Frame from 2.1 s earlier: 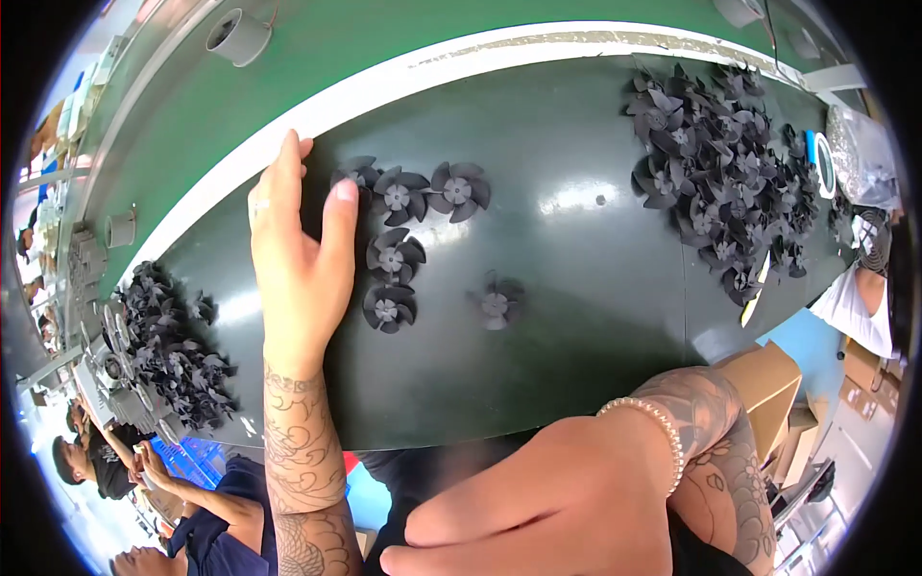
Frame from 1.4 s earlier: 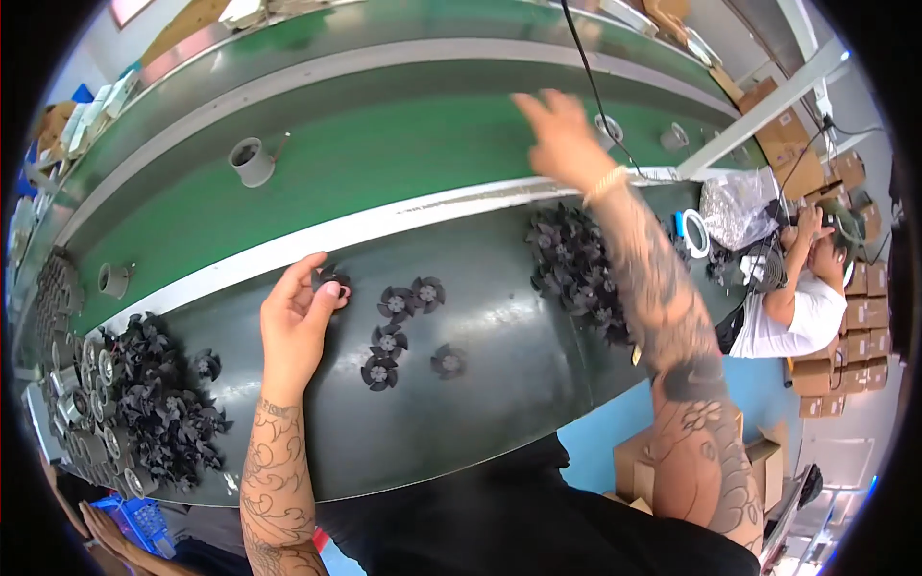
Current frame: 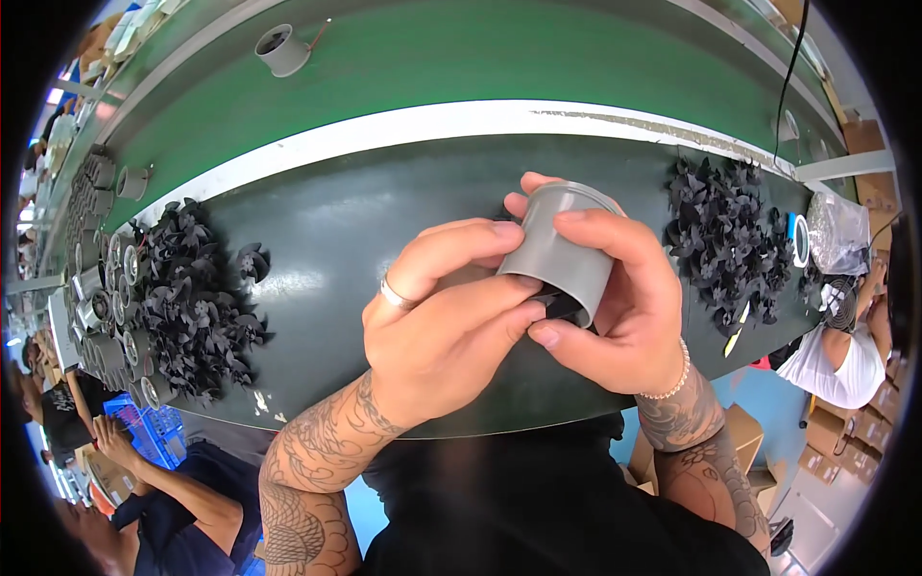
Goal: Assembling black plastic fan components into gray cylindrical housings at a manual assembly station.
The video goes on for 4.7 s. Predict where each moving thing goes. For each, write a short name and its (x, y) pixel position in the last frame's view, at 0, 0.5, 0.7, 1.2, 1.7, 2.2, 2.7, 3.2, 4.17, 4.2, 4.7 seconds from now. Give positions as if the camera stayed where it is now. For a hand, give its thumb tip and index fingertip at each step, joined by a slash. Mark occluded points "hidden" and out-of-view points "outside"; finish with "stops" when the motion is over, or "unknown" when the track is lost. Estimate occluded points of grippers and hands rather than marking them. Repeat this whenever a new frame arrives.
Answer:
gray cylindrical housing: (563, 252) (557, 263) (559, 281) (547, 267) (387, 75) (352, 21) stops
gray cylindrical housing: (788, 127) (788, 127) (788, 127) (788, 127) (788, 127) (788, 127) (757, 108) (619, 138) (576, 221) (575, 221) (568, 232)
black plastic fan impeller: (556, 302) (547, 310) (551, 324) (550, 298) (382, 64) (348, 10) stops
black plastic fan impeller: (513, 213) (513, 213) (513, 213) (513, 213) (513, 213) (504, 221) (452, 157) (441, 148) (556, 258) (554, 257) (559, 282)
left hand: (526, 301)/(529, 280) (546, 320)/(507, 210) (554, 329)/(551, 218) (549, 309)/(529, 194) (407, 97)/(381, 70) (509, 232)/(505, 196) (451, 173)/(454, 149) (449, 158)/(457, 134) (515, 244)/(519, 220) (515, 246)/(517, 221) (540, 262)/(502, 184)
right hand: (531, 331)/(547, 216) (563, 327)/(541, 236) (577, 324)/(543, 241) (575, 305)/(554, 174) (570, 213)/(569, 153) (598, 169)/(617, 103) (740, 107)/(733, 87) (574, 178)/(595, 90) (536, 284)/(553, 154) (537, 285)/(555, 153) (552, 285)/(559, 181)

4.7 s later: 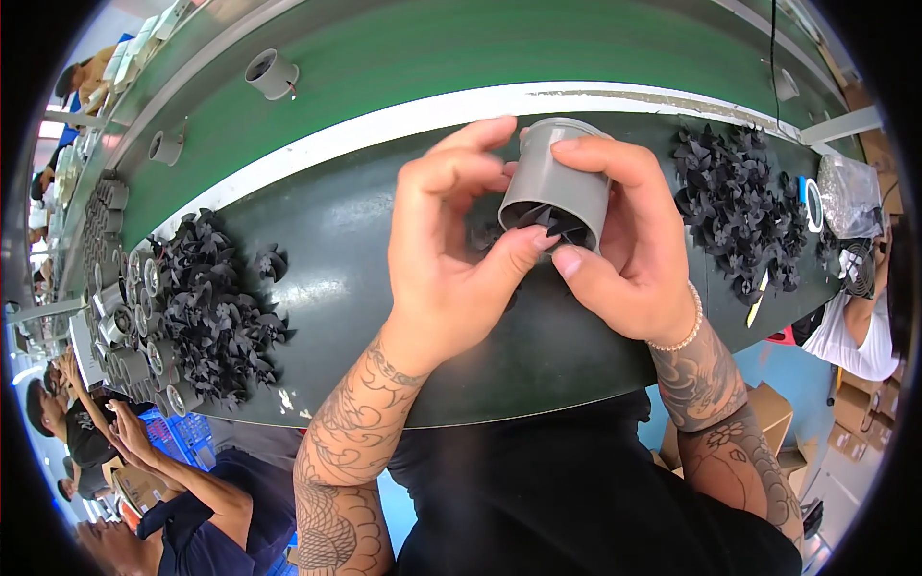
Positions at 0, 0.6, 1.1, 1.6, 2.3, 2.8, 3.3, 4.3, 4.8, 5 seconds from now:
gray cylindrical housing: (556, 184) (540, 184) (541, 187) (390, 92) (156, 170) stops
gray cylindrical housing: (784, 85) (784, 85) (784, 85) (784, 85) (784, 85) (741, 69) (625, 125) (547, 222) stops
black plastic fan impeller: (549, 228) (545, 205) (552, 204) (387, 91) (153, 151) (153, 151) (153, 151) (153, 151) hidden hidden
black plastic fan impeller: (498, 242) (498, 242) (498, 242) (498, 242) (451, 223) (430, 150) (430, 156) (546, 261) (554, 249) (556, 254)
left hand: (547, 233)/(499, 159) (536, 218)/(505, 156) (551, 227)/(515, 161) (413, 114)/(363, 86) (477, 234)/(465, 210) (422, 158)/(423, 130) (430, 173)/(433, 147) (517, 263)/(516, 241) (520, 266)/(509, 249) (520, 268)/(511, 247)
right hand: (560, 255)/(553, 149) (559, 221)/(549, 124) (565, 214)/(556, 123) (558, 177)/(586, 85) (635, 82)/(636, 44) (747, 83)/(735, 54) (620, 175)/(623, 76) (531, 288)/(528, 177) (542, 278)/(543, 172) (546, 278)/(545, 173)

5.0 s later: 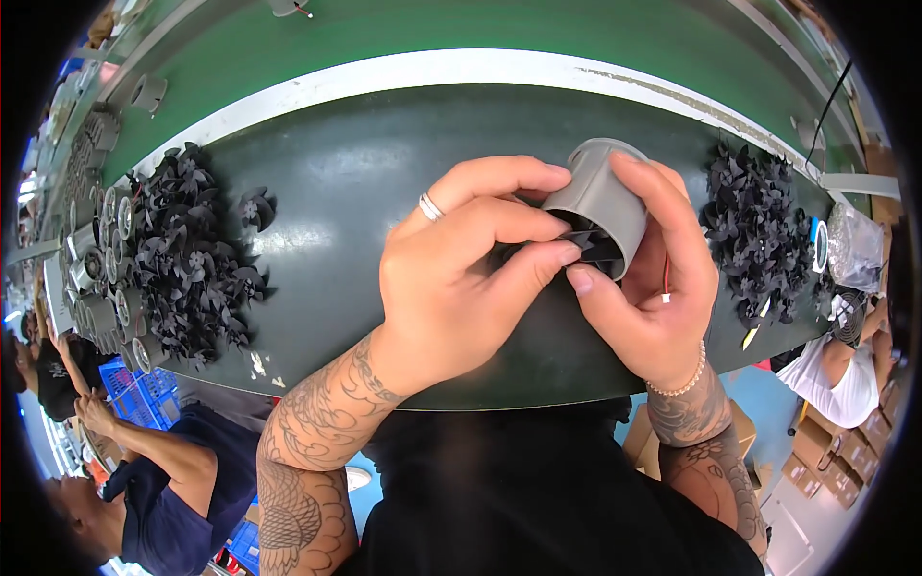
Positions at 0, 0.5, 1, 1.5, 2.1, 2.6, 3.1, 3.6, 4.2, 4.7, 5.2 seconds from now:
gray cylindrical housing: (599, 206) (595, 209) (593, 209) (597, 233) (545, 242) (645, 52) (608, 1) stops
gray cylindrical housing: (807, 130) (807, 130) (807, 130) (807, 130) (807, 130) (807, 130) (776, 109) (703, 73) (562, 184) (569, 201) (572, 198)
black plastic fan impeller: (589, 245) (586, 246) (588, 246) (597, 269) (560, 255) (659, 44) outside stops
black plastic fan impeller: hidden hidden hidden hidden hidden (512, 280) (472, 156) (360, 125) (559, 206) (568, 241) (567, 233)
left hand: (552, 254)/(549, 230) (552, 261)/(546, 241) (549, 259)/(546, 236) (572, 269)/(589, 179) (555, 222)/(535, 177) (509, 299)/(516, 249) (478, 177)/(482, 144) (431, 128)/(451, 102) (526, 224)/(534, 194) (540, 246)/(533, 220) (535, 245)/(522, 155)
right hand: (580, 270)/(608, 157) (581, 266)/(606, 162) (575, 268)/(603, 158) (598, 272)/(606, 181) (545, 292)/(564, 181) (661, 55)/(679, 38) (746, 94)/(732, 45) (694, 93)/(700, 36) (543, 268)/(559, 129) (546, 280)/(554, 154) (549, 264)/(559, 157)

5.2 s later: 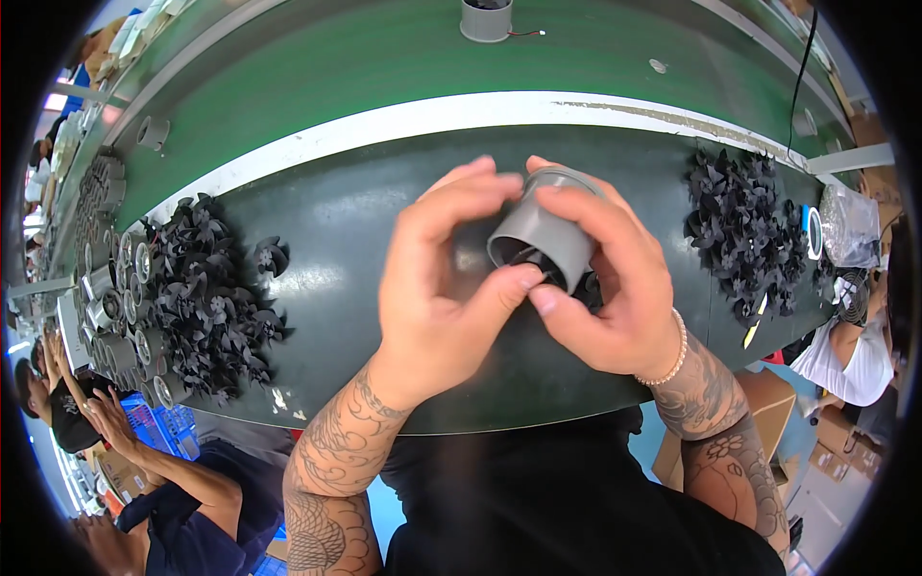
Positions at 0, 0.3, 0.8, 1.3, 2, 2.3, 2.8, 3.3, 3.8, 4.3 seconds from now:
gray cylindrical housing: (545, 233) (545, 230) (527, 245) (532, 247) (630, 121) (656, 8) outside stops
gray cylindrical housing: (804, 124) (804, 124) (804, 124) (804, 124) (804, 124) (804, 124) (779, 101) (747, 53) (667, 113) (585, 164)
black plastic fan impeller: (533, 266) (543, 267) (527, 287) (559, 238) (651, 74) outside outside stops
black plastic fan impeller: (583, 211) (583, 211) (583, 211) (583, 211) (583, 211) (583, 211) (521, 224) (482, 187) (446, 178) (472, 169)
left hand: (522, 275)/(500, 199) (534, 270)/(523, 182) (516, 287)/(531, 195) (520, 292)/(538, 215) (518, 257)/(483, 149) (591, 267)/(615, 205) (526, 240)/(538, 165) (500, 195)/(503, 149) (459, 169)/(467, 170) (474, 185)/(461, 150)
right hand: (537, 291)/(534, 196) (550, 278)/(540, 175) (547, 283)/(547, 167) (557, 281)/(548, 177) (593, 176)/(609, 109) (606, 37)/(625, 16) (768, 112)/(759, 73) (732, 80)/(742, 49) (611, 152)/(639, 102) (561, 205)/(590, 134)

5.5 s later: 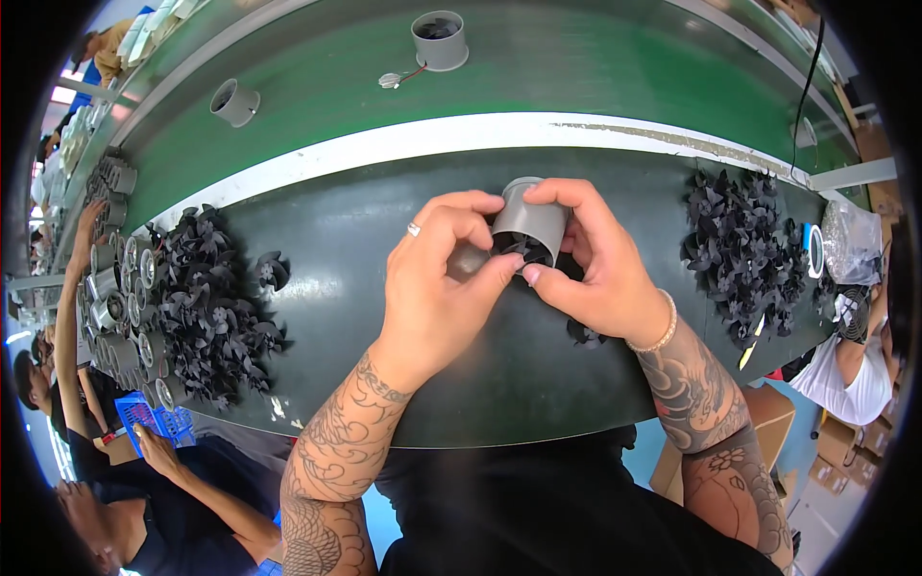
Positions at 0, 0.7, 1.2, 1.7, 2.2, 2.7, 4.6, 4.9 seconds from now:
gray cylindrical housing: (529, 226) (530, 226) (530, 236) (522, 248) (615, 93) (464, 36) stops
gray cylindrical housing: (802, 132) (802, 132) (802, 132) (802, 132) (802, 132) (802, 132) (556, 216) (540, 204)
black plastic fan impeller: (521, 252) (531, 236) (531, 254) (526, 251) (624, 85) (467, 24) stops
black plastic fan impeller: (585, 330) (585, 330) (585, 330) (585, 330) (597, 337) hidden (466, 205) (456, 179)
left hand: (506, 260)/(488, 226) (514, 254)/(514, 190) (513, 258)/(518, 205) (514, 233)/(505, 205) (583, 349)/(604, 316) (564, 333)/(577, 296) (454, 210)/(459, 184) (416, 203)/(449, 171)
right hand: (531, 270)/(528, 198) (545, 244)/(532, 182) (535, 255)/(531, 193) (536, 298)/(509, 204) (598, 113)/(612, 74) (708, 85)/(711, 47) (550, 249)/(547, 174) (534, 245)/(541, 162)

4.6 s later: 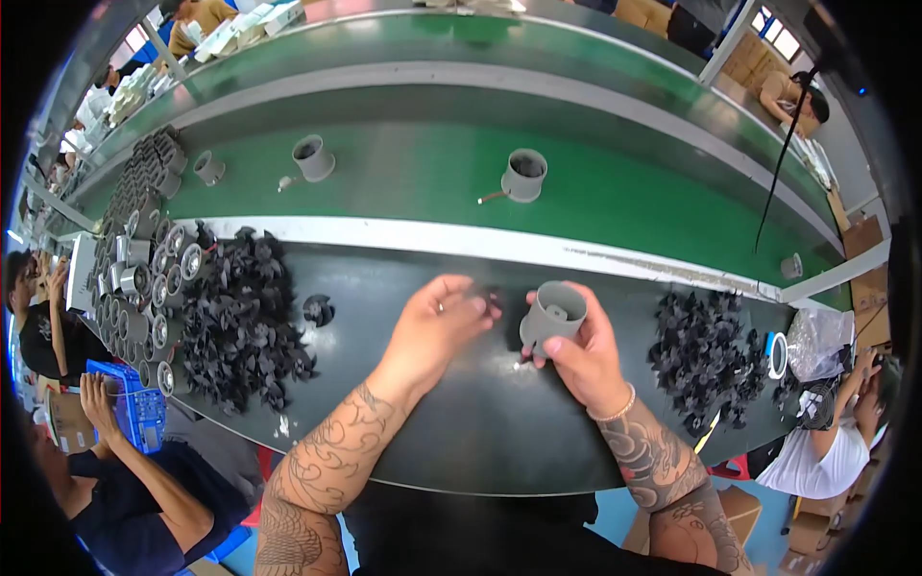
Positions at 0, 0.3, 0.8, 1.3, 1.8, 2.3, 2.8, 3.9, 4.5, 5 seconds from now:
gray cylindrical housing: (553, 318) (541, 309) (527, 315) (525, 317) (524, 316) (531, 316) (528, 323) (523, 335) (527, 338) (527, 343)
black plastic fan impeller: (486, 301) (483, 280) (523, 328) (518, 341) (517, 339) (512, 337) (513, 348) (511, 350) (516, 358) (524, 345)
left hand: (478, 303)/(484, 284) (454, 291)/(480, 273) (504, 335)/(510, 321) (501, 347)/(506, 331) (503, 344)/(504, 330) (504, 342)/(495, 307) (500, 351)/(513, 310) (508, 347)/(506, 306) (508, 360)/(513, 301) (509, 332)/(507, 312)
right hand: (544, 342)/(550, 288) (531, 339)/(548, 278) (528, 352)/(533, 287) (521, 360)/(525, 303) (522, 357)/(528, 306) (521, 355)/(530, 302) (525, 361)/(530, 313) (514, 368)/(513, 303) (525, 360)/(516, 305) (514, 362)/(523, 305)

